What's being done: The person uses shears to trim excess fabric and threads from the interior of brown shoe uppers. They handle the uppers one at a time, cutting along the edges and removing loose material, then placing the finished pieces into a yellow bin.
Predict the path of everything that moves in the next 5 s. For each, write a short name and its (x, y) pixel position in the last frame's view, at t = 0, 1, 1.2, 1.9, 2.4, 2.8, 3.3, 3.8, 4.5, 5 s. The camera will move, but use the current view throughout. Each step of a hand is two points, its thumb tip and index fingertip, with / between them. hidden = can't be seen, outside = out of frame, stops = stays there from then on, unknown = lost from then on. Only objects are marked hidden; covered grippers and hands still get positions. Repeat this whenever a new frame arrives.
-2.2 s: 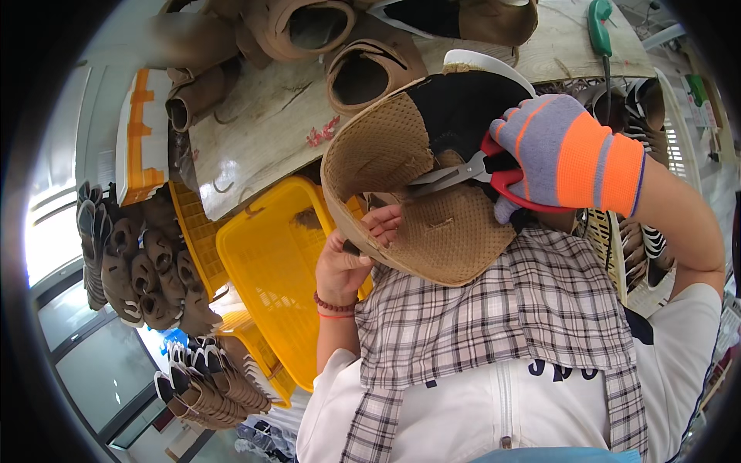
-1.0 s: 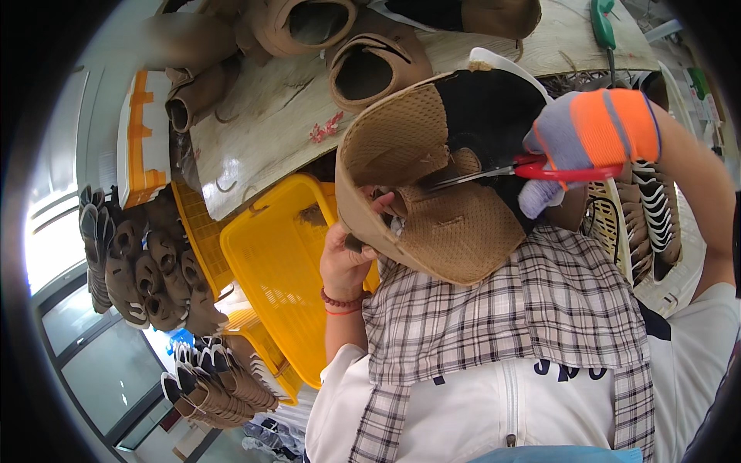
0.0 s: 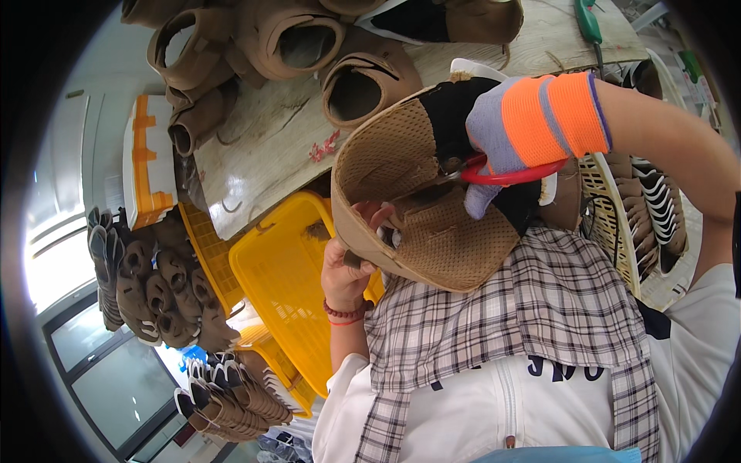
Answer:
red-handled shears: (461, 175) (452, 183) (452, 183) (610, 123) (616, 129) (559, 124) (504, 110) (566, 146) (584, 89) (460, 119)
brown shoe upper: (426, 179) (426, 179) (425, 179) (610, 179) (606, 186) (626, 196) (612, 182) (515, 218) (541, 211) (541, 211)
brown shoe upper: (370, 83) (370, 83) (370, 83) (370, 83) (370, 83) (370, 83) (370, 83) (370, 83) (306, 128) (365, 142)
left hand: (374, 276)/(364, 216) (373, 273)/(365, 232) (372, 274)/(364, 235) (451, 192)/(459, 138) (354, 200)/(363, 190) (377, 191)/(386, 167) (365, 181)/(390, 164) (318, 199)/(322, 198) (250, 152)/(255, 130) (315, 199)/(321, 163)
right hand: (473, 201)/(507, 166) (466, 221)/(497, 177) (464, 221)/(496, 176) (538, 255)/(527, 127) (588, 161)/(596, 140) (535, 164)/(556, 178) (481, 165)/(498, 160) (565, 182)/(536, 158) (568, 131)/(576, 90) (500, 121)/(484, 80)

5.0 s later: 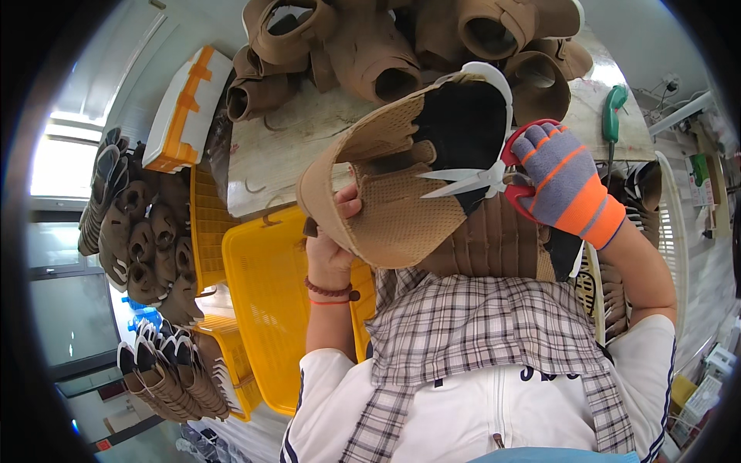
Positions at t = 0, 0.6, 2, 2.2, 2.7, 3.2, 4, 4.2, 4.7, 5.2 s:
red-handled shears: (493, 177) (490, 195) (504, 190) (508, 175) (455, 179) (503, 194) (485, 196) (481, 190) (464, 171) (439, 174)
brown shoe upper: (405, 174) (416, 175) (419, 175) (419, 171) (418, 171) (422, 177) (419, 175) (414, 176) (417, 186) (419, 188)
left hand: (358, 202)/(370, 176) (361, 201)/(375, 183) (369, 204)/(379, 187) (383, 207)/(393, 183) (383, 211)/(397, 187) (390, 213)/(401, 187) (364, 206)/(372, 188) (350, 194)/(359, 178) (354, 180)/(355, 160) (336, 180)/(351, 168)
right hand: (522, 187)/(521, 152) (510, 204)/(511, 179) (526, 199)/(529, 176) (521, 188)/(526, 160) (483, 180)/(484, 159) (525, 206)/(525, 169) (502, 208)/(506, 178) (500, 216)/(513, 179) (469, 189)/(514, 183) (445, 185)/(477, 183)

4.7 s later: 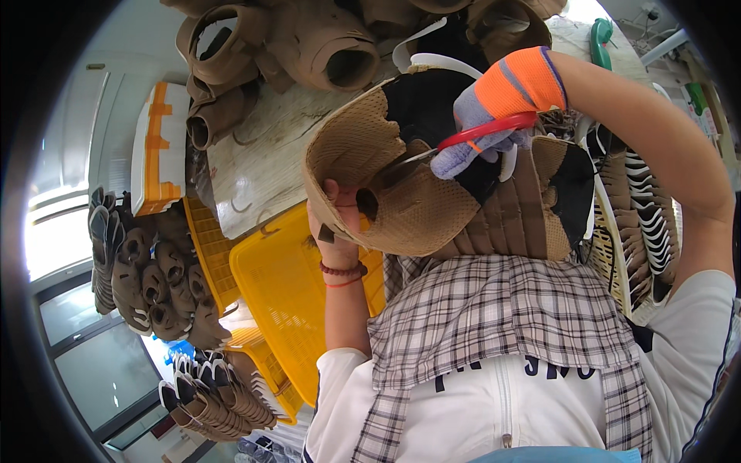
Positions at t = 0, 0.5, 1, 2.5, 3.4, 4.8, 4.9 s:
red-handled shears: (442, 148) (417, 154) (443, 160) (478, 137) (583, 161) (568, 142) (564, 134)
brown shoe upper: (403, 164) (403, 165) (404, 167) (407, 176) (586, 220) (571, 222) (571, 222)
brown shoe upper: (326, 46) (326, 46) (326, 46) (326, 46) (326, 46) (301, 129) (327, 142)
left hand: (327, 181)/(325, 158) (311, 184)/(323, 167) (327, 187)/(339, 175) (388, 223)/(369, 189) (501, 197)/(521, 158) (257, 170)/(265, 154) (277, 169)/(285, 155)
right hand: (451, 169)/(504, 149) (425, 166)/(463, 154) (455, 195)/(486, 146) (491, 186)/(496, 131) (551, 202)/(548, 170) (554, 168)/(570, 141) (553, 159)/(569, 137)

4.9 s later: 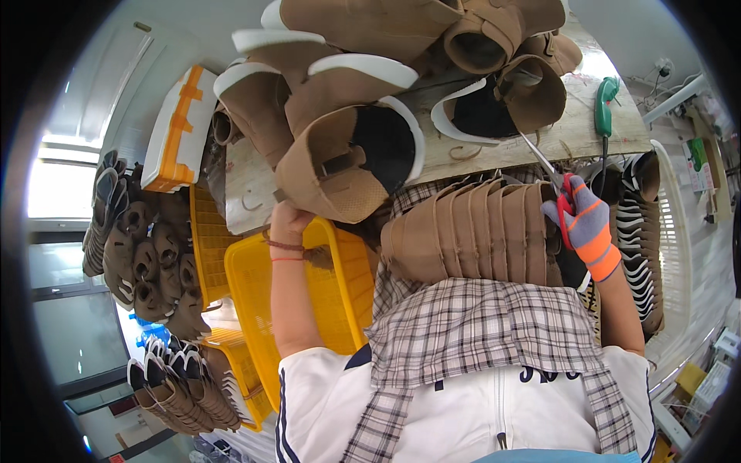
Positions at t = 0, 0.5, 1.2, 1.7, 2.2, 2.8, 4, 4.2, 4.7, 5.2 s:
red-handled shears: (558, 183) (532, 171) (468, 165) (461, 160) (460, 159) (486, 156) (492, 207) (482, 221) (489, 221) (491, 218)
brown shoe upper: (345, 162) (341, 191) (404, 201) (407, 199) (408, 197) (414, 197) (410, 205) stops
left hand: (294, 178)/(303, 167) (311, 243)/(313, 193) (351, 227)/(367, 208) (351, 226)/(368, 207) (361, 237)/(372, 207) (358, 224)/(368, 210) (370, 238)/(373, 214) (373, 237)/(375, 210) (376, 241)/(376, 215) (375, 244)/(375, 217)
right hand: (546, 205)/(562, 186) (538, 193)/(544, 162) (489, 169)/(487, 133) (484, 164)/(482, 133) (486, 161)/(480, 135) (505, 153)/(493, 110) (515, 228)/(512, 181) (505, 248)/(508, 194) (517, 228)/(515, 194) (515, 219)/(513, 189)

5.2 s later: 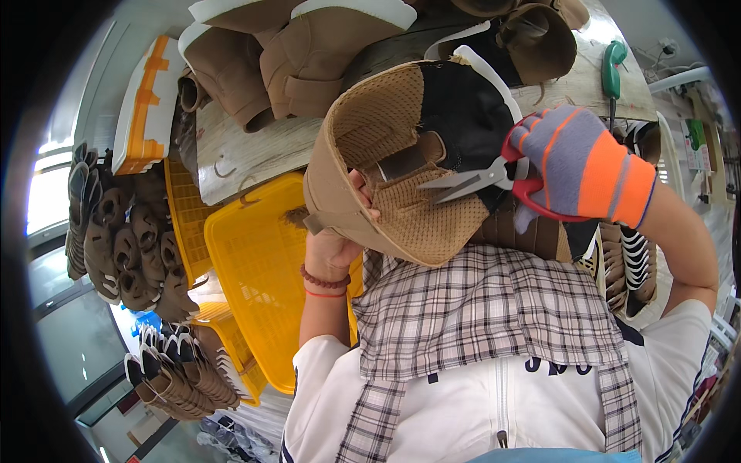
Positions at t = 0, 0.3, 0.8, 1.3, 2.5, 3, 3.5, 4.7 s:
red-handled shears: (498, 174) (493, 177) (495, 176) (431, 170) (447, 170) (443, 166) (453, 161) (436, 151)
left hand: (363, 203)/(362, 172) (363, 204)/(362, 171) (371, 215)/(368, 172) (383, 229)/(387, 168) (383, 219)/(390, 172) (383, 223)/(386, 174) (386, 216)/(372, 173) (338, 164)/(346, 135)
right hand: (525, 176)/(523, 142) (531, 179)/(526, 149) (521, 187)/(526, 153) (477, 163)/(472, 133) (488, 187)/(487, 147) (478, 201)/(485, 149) (473, 197)/(494, 153) (443, 181)/(488, 162)

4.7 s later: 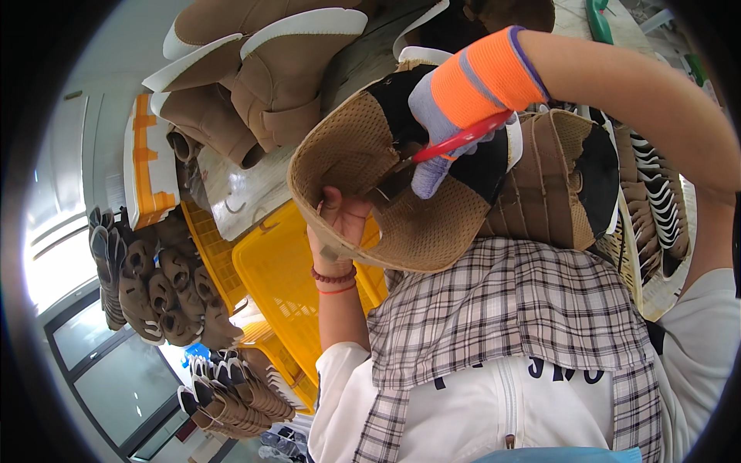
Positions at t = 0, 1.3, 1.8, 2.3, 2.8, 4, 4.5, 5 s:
red-handled shears: (413, 160) (416, 161) (442, 162) (683, 167) (583, 144) (651, 132) (630, 51) (564, 34)
brown shoe upper: (396, 168) (396, 166) (385, 171) (598, 163) (584, 190) (608, 188) stops
brown shoe upper: (199, 66) (199, 66) (199, 66) (199, 66) (199, 66) (180, 101) (174, 137) (381, 77)
left hand: (328, 188)/(332, 155) (326, 188)/(328, 162) (316, 195)/(322, 163) (518, 123)/(527, 63) (517, 173)/(532, 126) (118, 115)/(110, 125) (84, 239)/(77, 220) (344, 180)/(327, 137)
right hand: (425, 192)/(476, 155) (441, 175)/(453, 148) (473, 192)/(485, 141) (592, 198)/(614, 115) (555, 175)/(550, 138) (640, 140)/(619, 124) (612, 77)/(585, 45) (494, 89)/(503, 69)

